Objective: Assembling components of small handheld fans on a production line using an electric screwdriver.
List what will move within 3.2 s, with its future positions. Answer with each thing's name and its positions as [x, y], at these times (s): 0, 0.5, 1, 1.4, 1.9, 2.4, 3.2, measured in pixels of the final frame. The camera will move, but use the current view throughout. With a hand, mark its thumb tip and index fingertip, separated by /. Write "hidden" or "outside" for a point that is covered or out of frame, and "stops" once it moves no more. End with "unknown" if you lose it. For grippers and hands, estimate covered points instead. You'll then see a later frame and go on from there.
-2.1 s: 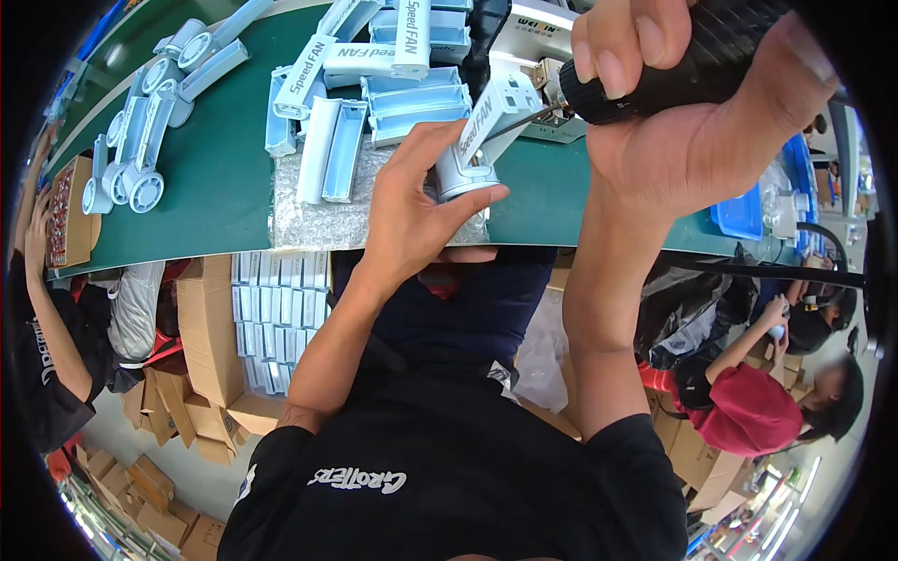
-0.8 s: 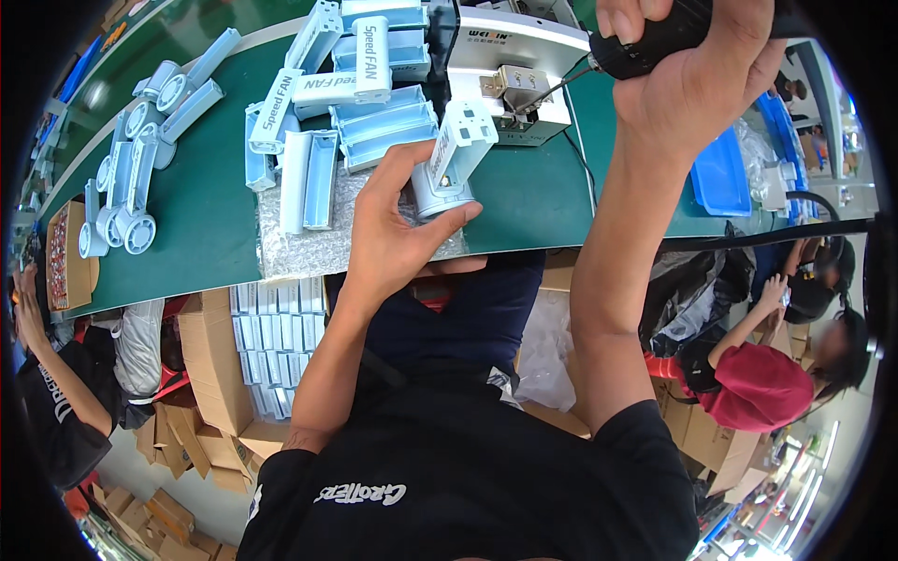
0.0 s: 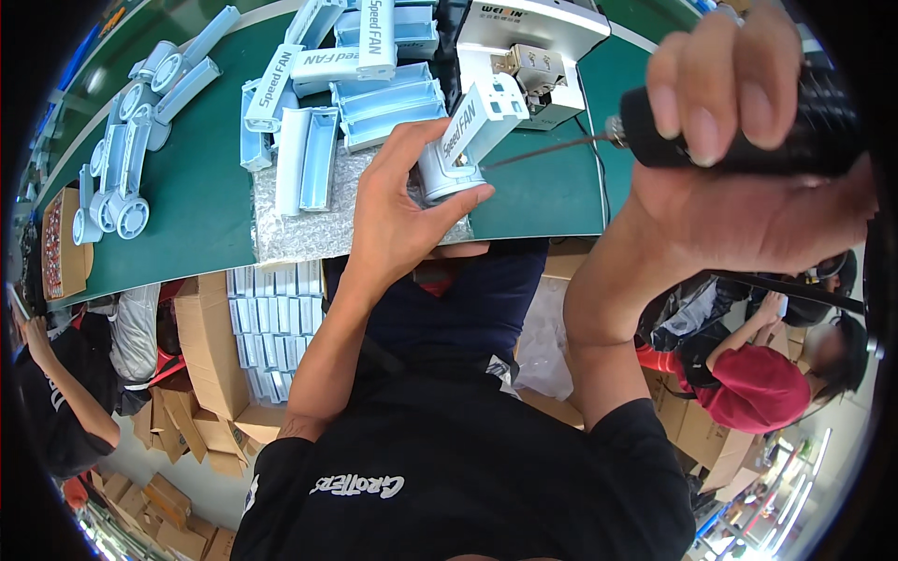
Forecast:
black electric screwdriver: [730, 126] [688, 73] [713, 82] [682, 22] [722, 59] [671, 63] [647, 62]

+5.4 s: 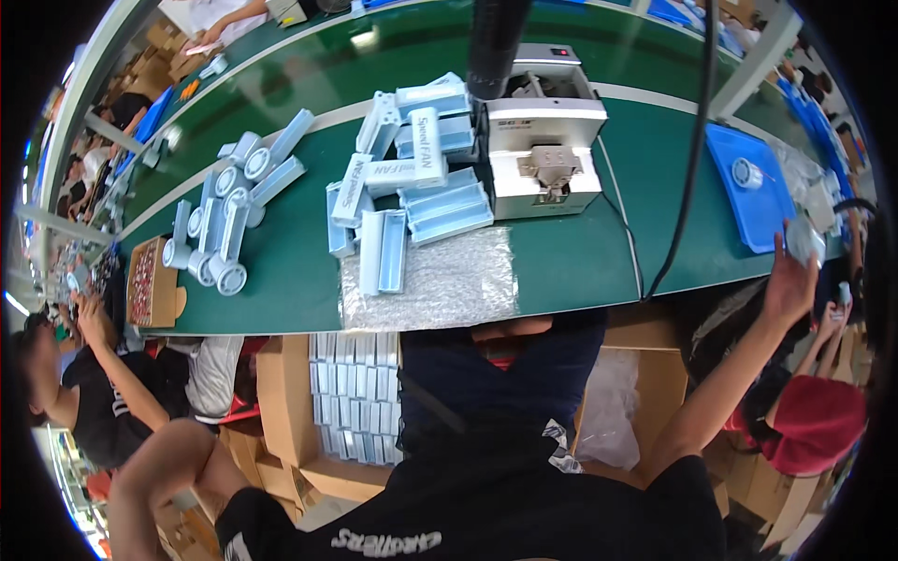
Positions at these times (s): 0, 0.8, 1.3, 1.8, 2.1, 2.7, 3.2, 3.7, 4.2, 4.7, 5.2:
black electric screwdriver: [497, 35] [497, 35] hidden hidden hidden hidden hidden hidden hidden hidden [475, 92]
light blue fan handle shell: [427, 144] [420, 191] [469, 254] [457, 240] [456, 237] [467, 214] [527, 225] [547, 237] [549, 250] [533, 240] [502, 252]
light blue round fan head: [804, 241] [552, 293] [573, 341] [544, 333] [525, 342] [522, 285] [517, 280] [508, 269] [508, 268] [506, 273] [501, 281]
right hand: [810, 253]/[803, 220] [532, 338]/[548, 255] [544, 387]/[590, 291] [515, 370]/[547, 290] [505, 375]/[519, 305] [508, 300]/[523, 249] [520, 257]/[537, 187] [530, 256]/[530, 193] [534, 269]/[528, 215] [651, 109]/[654, 46] [471, 43]/outside

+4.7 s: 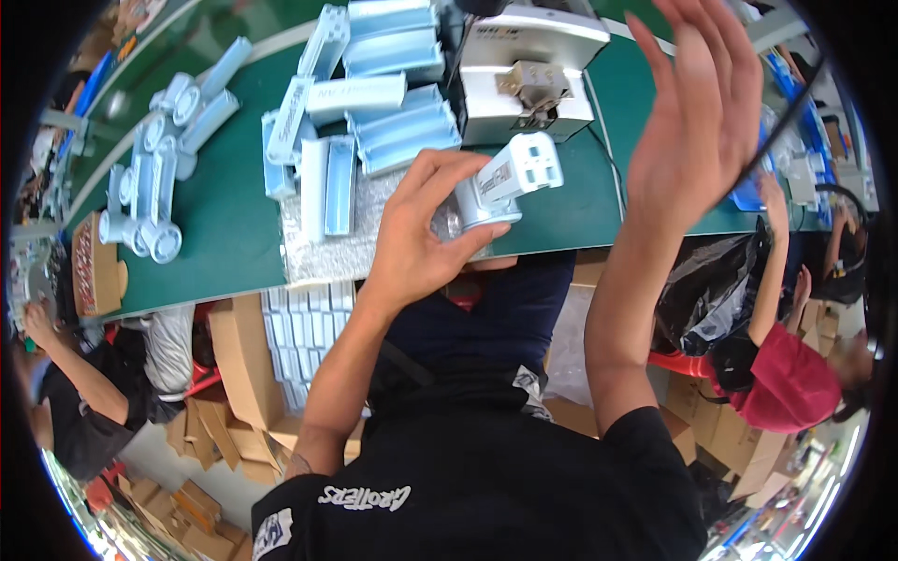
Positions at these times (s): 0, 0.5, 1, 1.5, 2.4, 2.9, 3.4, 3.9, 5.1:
black electric screwdriver: hidden outside [735, 79] [675, 28] [702, 77] [689, 77] [659, 22] [757, 89] [703, 89]
light blue fan handle shell: [516, 168] [480, 180] [498, 178] [489, 157] [503, 143] [500, 138] [499, 155] [496, 147] [500, 154]
left hand: [498, 231]/[493, 165] [480, 232]/[476, 172] [487, 240]/[486, 172] [486, 219]/[472, 154] [491, 215]/[476, 145] [490, 212]/[474, 149] [492, 229]/[479, 164] [493, 222]/[476, 157] [495, 224]/[483, 159]

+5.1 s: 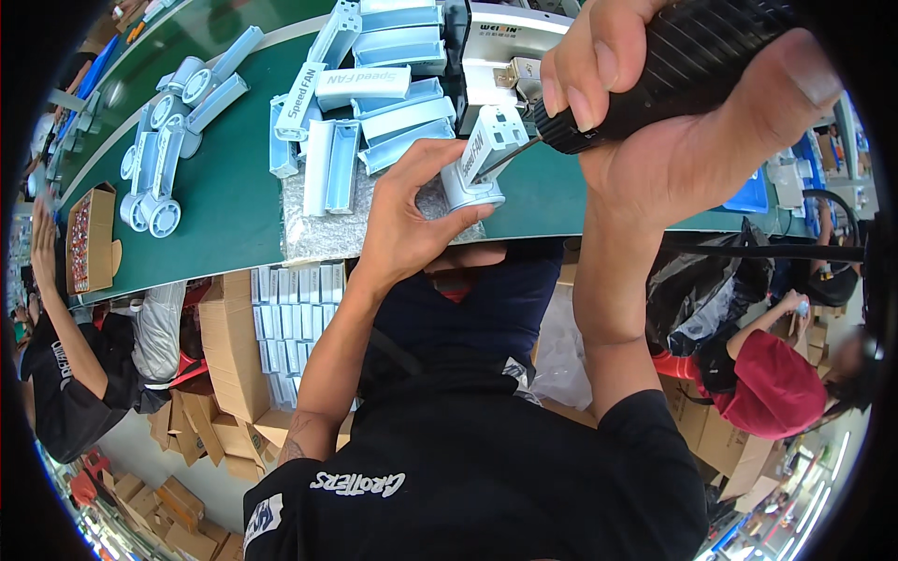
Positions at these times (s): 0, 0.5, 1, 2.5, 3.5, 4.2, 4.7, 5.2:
black electric screwdriver: [666, 73] [739, 79] [659, 22] [618, 49] [805, 145] outside stops
light blue fan handle shell: [490, 144] [513, 156] [478, 142] [490, 132] [495, 131] [253, 1] outside outside
light blue round fan head: [471, 191] [488, 202] [469, 186] [474, 182] [472, 177] [292, 8] outside outside
light blue fan handle shell: [334, 35] [334, 35] [334, 35] [334, 35] [334, 35] [334, 35] [330, 39] [282, 18]
left hand: [483, 210]/[474, 149] [495, 222]/[485, 157] [480, 209]/[464, 148] [485, 203]/[467, 143] [489, 201]/[470, 139] outside/[285, 7] [323, 70]/[332, 26] [291, 14]/[286, 9]

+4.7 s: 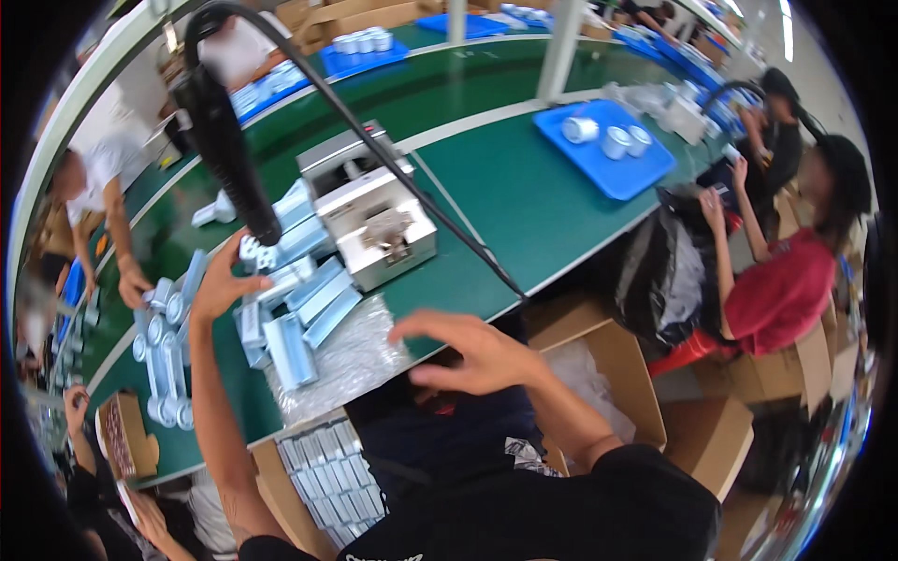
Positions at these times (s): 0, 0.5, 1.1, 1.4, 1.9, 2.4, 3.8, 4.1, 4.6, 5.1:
light blue fan handle shell: [257, 252] [214, 259] [367, 340] [367, 335] [296, 346] [292, 345] [308, 337] [407, 294] [459, 287] [456, 272]
light blue round fan head: [616, 142] [616, 142] [545, 159] [501, 197] [639, 304] [389, 413] [389, 370] [433, 321] [438, 303] [431, 304]
light blue round fan head: [579, 130] [579, 130] [521, 170] [478, 215] [489, 203] stops
light blue fan handle shell: [321, 297] [321, 297] [400, 327] [400, 314] [374, 320] stops
left hand: [264, 273]/[257, 233] [222, 244]/[218, 237] [391, 350]/[386, 319] [401, 339]/[388, 298] [305, 332]/[298, 303] [287, 327]/[310, 299] [318, 316]/[323, 279] [422, 307]/[419, 263] [461, 313]/[451, 269] [459, 319]/[434, 272]
right hand: [428, 375]/[406, 345] [591, 142]/[619, 124] [517, 191]/[535, 154] [481, 239]/[494, 194] [661, 301]/[614, 275] [416, 383]/[371, 393] [408, 377]/[398, 327] [439, 340]/[436, 281] [451, 302]/[444, 263] [455, 290]/[453, 238]

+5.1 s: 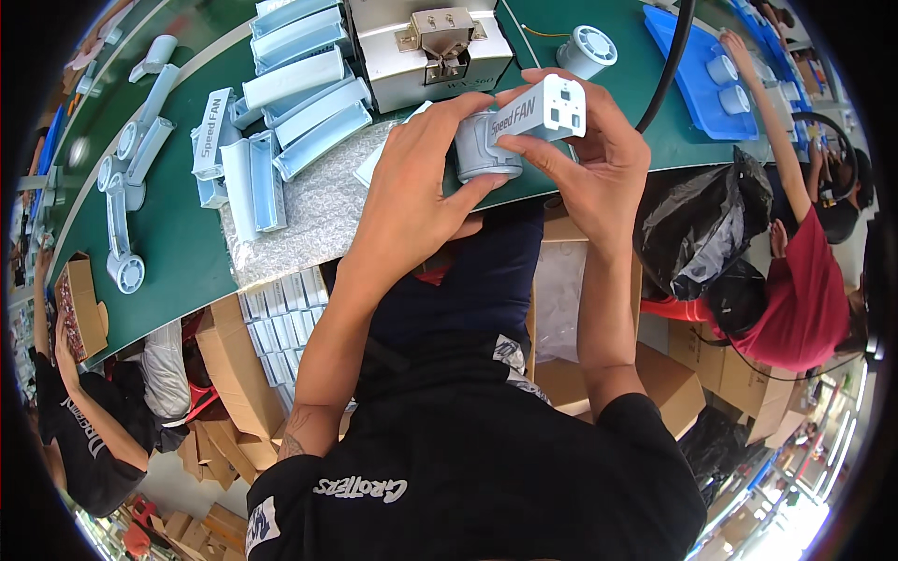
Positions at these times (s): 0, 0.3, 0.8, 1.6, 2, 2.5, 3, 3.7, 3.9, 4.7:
light blue fan handle shell: [537, 112] [547, 122] [536, 127] [537, 127] [508, 124] [276, 282] [406, 144] [407, 126] [394, 118] [411, 102]
light blue round fan head: [485, 147] [485, 147] [487, 152] [486, 151] [452, 157] [333, 280] [405, 184] [414, 168] [406, 159] [406, 153]
light blue fan handle shell: [382, 157] [382, 157] [382, 157] hidden hidden [393, 142] [296, 125] stops
left hand: [498, 179]/[484, 106] [496, 181]/[487, 106] [496, 178]/[490, 104] [500, 182]/[489, 120] [465, 188]/[449, 123] [346, 325]/[314, 253] [417, 213]/[392, 144] [422, 195]/[394, 129] [418, 187]/[385, 125] [423, 177]/[388, 115]
right hand: [509, 139]/[531, 70] [509, 151]/[529, 78] [510, 147]/[529, 82] [512, 145]/[525, 79] [560, 84]/[531, 62] [419, 137]/[415, 118] unknown

